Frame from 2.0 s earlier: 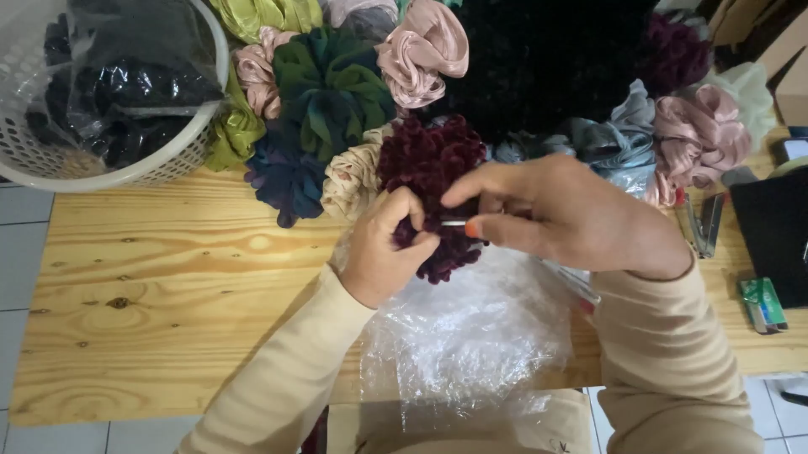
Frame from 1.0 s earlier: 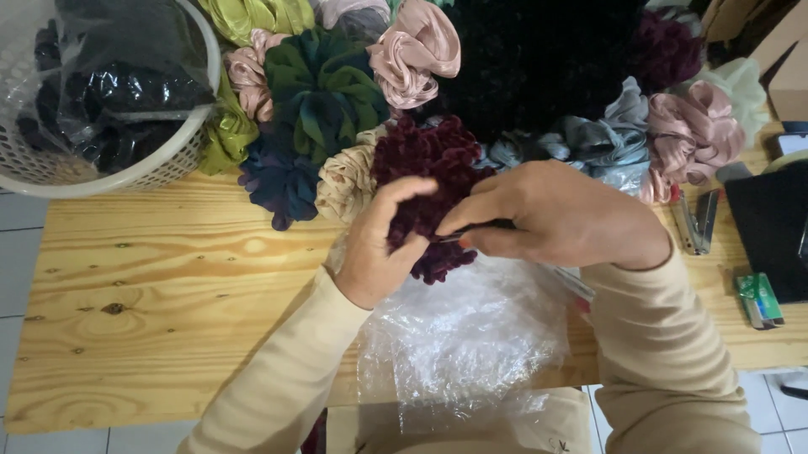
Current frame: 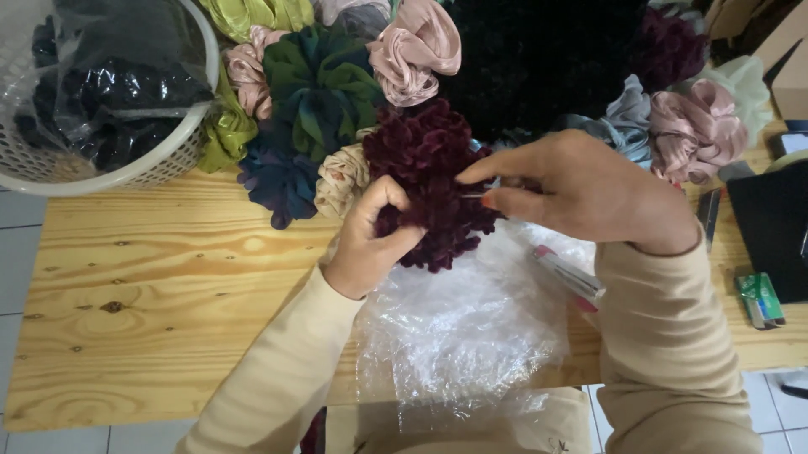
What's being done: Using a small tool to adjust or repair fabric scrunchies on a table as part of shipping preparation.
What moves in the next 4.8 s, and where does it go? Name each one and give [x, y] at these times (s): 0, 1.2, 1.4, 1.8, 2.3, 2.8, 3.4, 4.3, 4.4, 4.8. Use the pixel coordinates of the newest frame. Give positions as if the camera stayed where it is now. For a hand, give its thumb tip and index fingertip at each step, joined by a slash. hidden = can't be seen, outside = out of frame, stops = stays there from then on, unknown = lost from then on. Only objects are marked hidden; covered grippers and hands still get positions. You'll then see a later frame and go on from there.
small black thread snips: [495, 189] [464, 207] [469, 212] [477, 190] [474, 210] [473, 193] [462, 196] [476, 188] [476, 187] [471, 222]
left hand: [420, 221]/[403, 218] [390, 209]/[400, 194] [414, 198]/[391, 203] [413, 207]/[392, 203] [410, 195]/[386, 203] [419, 200]/[385, 204] [418, 202]/[386, 203] [429, 211]/[399, 200] [431, 214]/[398, 194] [409, 197]/[406, 201]
right hand: [487, 199]/[457, 181] [454, 216]/[426, 201] [458, 227]/[427, 205] [469, 198]/[441, 188] [462, 226]/[425, 192] [468, 201]/[455, 202] [460, 202]/[434, 192] [469, 198]/[445, 184] [473, 196]/[444, 180] [462, 236]/[423, 211]

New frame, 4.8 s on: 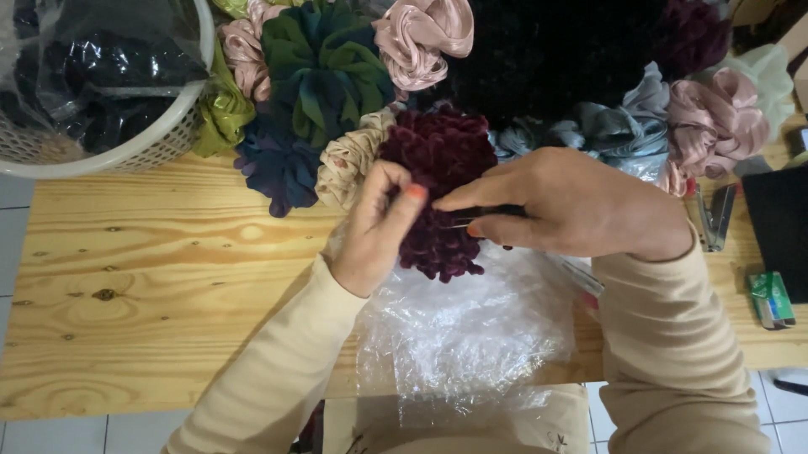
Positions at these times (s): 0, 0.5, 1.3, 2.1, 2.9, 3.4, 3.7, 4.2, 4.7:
burgundy ruffled velvet scrunchie: [441, 192] [445, 193] [446, 186] [439, 185] [449, 186] [453, 187] [451, 184] [492, 172] [483, 124]
small black thread snips: [482, 216] [473, 195] [511, 168] [489, 196] [500, 201] [489, 191] [523, 171] [574, 132] [639, 123]
left hand: [416, 187]/[413, 192] [443, 215]/[416, 202] [425, 205]/[402, 188] [431, 199]/[404, 196] [447, 220]/[431, 215] [459, 223]/[429, 220] [443, 211]/[410, 218] [462, 178]/[477, 104] [446, 174]/[451, 170]
right hand: [473, 230]/[431, 203] [464, 199]/[438, 188] [510, 176]/[476, 161] [476, 204]/[446, 191] [500, 214]/[464, 185] [479, 197]/[453, 195] [509, 183]/[480, 173] [554, 147]/[519, 97] [608, 136]/[578, 75]

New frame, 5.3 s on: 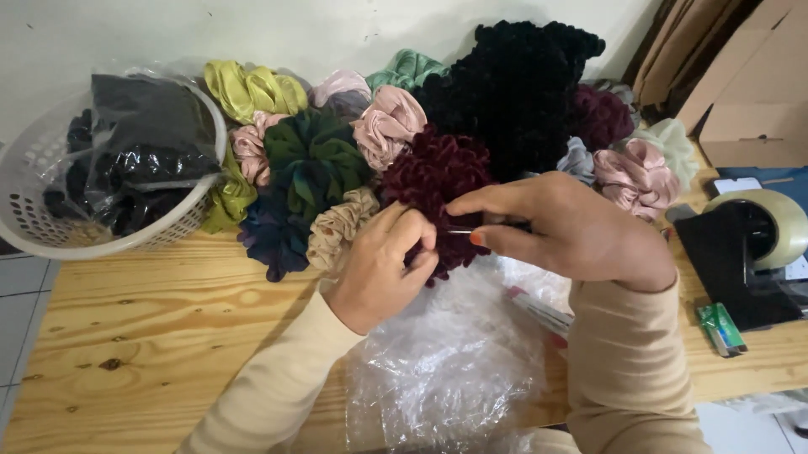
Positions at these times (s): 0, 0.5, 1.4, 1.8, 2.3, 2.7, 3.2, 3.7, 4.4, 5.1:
burgundy ruffled velvet scrunchie: [437, 202] [451, 232] [440, 244] [437, 241] [438, 240] [435, 235] [437, 236] [435, 233] [431, 234] [429, 240]
small black thread snips: [487, 227] [495, 205] [464, 236] [463, 240] [465, 239] [467, 227] [466, 229] [474, 225] [465, 231] [450, 253]
left hand: [413, 248]/[420, 248] [434, 245]/[436, 210] [429, 252]/[412, 226] [434, 265]/[424, 242] [434, 264]/[423, 242] [435, 258]/[423, 234] [431, 258]/[419, 236] [423, 250]/[405, 220] [424, 242]/[418, 219] [407, 234]/[399, 227]
right hand: [479, 235]/[445, 206] [492, 214]/[463, 184] [457, 242]/[437, 231] [459, 244]/[444, 232] [460, 241]/[445, 233] [461, 228]/[446, 219] [463, 231]/[448, 222] [471, 225]/[460, 212] [460, 230]/[445, 219] [448, 260]/[431, 245]

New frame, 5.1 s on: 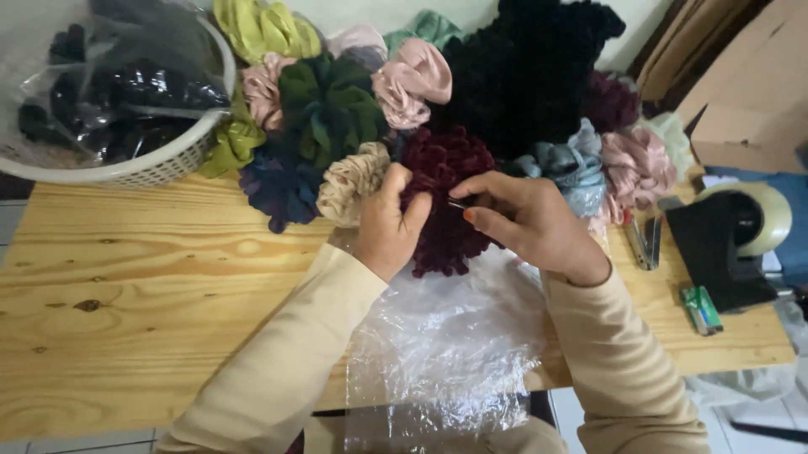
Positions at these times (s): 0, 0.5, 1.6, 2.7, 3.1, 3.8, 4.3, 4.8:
burgundy ruffled velvet scrunchie: [446, 199] [444, 197] [446, 189] [451, 184] [454, 186] [458, 184] [461, 186] [464, 187]
small black thread snips: [475, 207] [500, 181] [480, 221] [517, 184] [488, 191] [504, 180] [499, 186] [521, 168]
left hand: [425, 191]/[416, 185] [408, 176]/[402, 172] [418, 171]/[397, 191] [427, 181]/[402, 203] [446, 202]/[416, 209] [437, 210]/[420, 207] [438, 216]/[426, 206] [435, 220]/[432, 158]
right hand: [472, 214]/[456, 198] [487, 186]/[460, 179] [469, 231]/[435, 213] [503, 186]/[485, 185] [479, 194]/[457, 186] [494, 185]/[473, 178] [485, 195]/[463, 176] [514, 172]/[488, 161]

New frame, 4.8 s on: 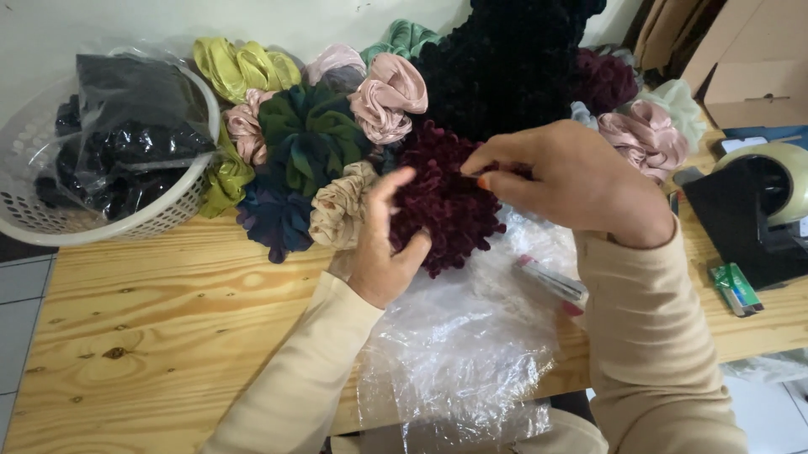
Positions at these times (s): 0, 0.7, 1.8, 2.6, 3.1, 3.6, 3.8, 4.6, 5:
burgundy ruffled velvet scrunchie: [444, 197] [456, 202] [451, 201] [430, 192] [432, 205] stops
small black thread snips: [496, 172] [486, 192] [497, 186] [482, 181] [471, 174] [449, 194] [451, 195] [472, 192] [467, 197]
left hand: [421, 233]/[407, 173] [430, 244]/[438, 226] [425, 240]/[429, 217] [408, 216]/[380, 190] [425, 218]/[401, 171] [423, 215]/[390, 165] [424, 216]/[390, 159] [408, 212]/[400, 195] [416, 215]/[407, 210]
right hand: [489, 177]/[463, 168] [471, 196]/[445, 197] [483, 188]/[462, 191] [476, 187]/[444, 167] [459, 180]/[439, 169] [442, 204]/[419, 192] [441, 200]/[417, 197] [463, 203]/[445, 191] [460, 207]/[433, 194]

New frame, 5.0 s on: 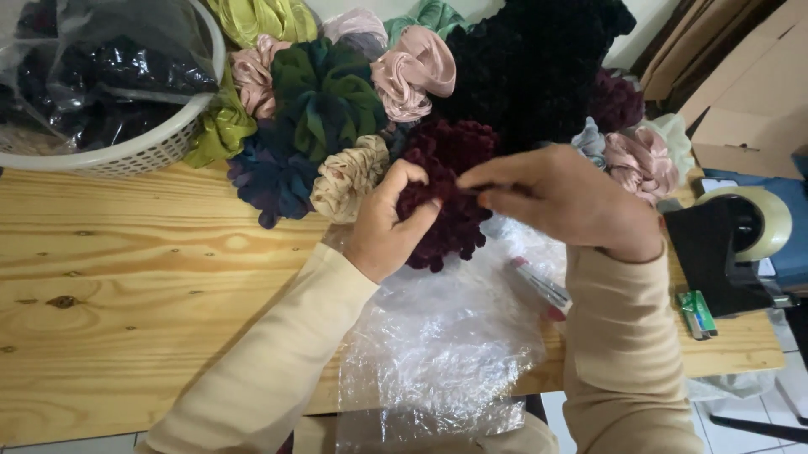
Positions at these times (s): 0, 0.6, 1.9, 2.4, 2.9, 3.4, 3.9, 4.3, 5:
burgundy ruffled velvet scrunchie: [444, 193] [452, 193] [453, 190] [450, 203] [455, 205] [449, 184] [452, 193] stops
small black thread snips: [494, 188] [486, 179] [530, 171] [495, 203] [511, 198] [510, 182] [521, 174] [490, 192] [490, 190]
left hand: [433, 199]/[424, 192] [440, 220]/[424, 204] [431, 210]/[421, 197] [433, 185]/[413, 168] [449, 214]/[430, 160] [446, 198]/[426, 183] [449, 208]/[432, 192] [447, 208]/[427, 197] [453, 208]/[424, 193]
right hand: [485, 197]/[458, 180] [477, 187]/[453, 173] [516, 173]/[495, 169] [480, 208]/[458, 206] [498, 210]/[471, 192] [503, 187]/[470, 173] [507, 179]/[481, 169] [481, 200]/[454, 184] [477, 190]/[457, 188]

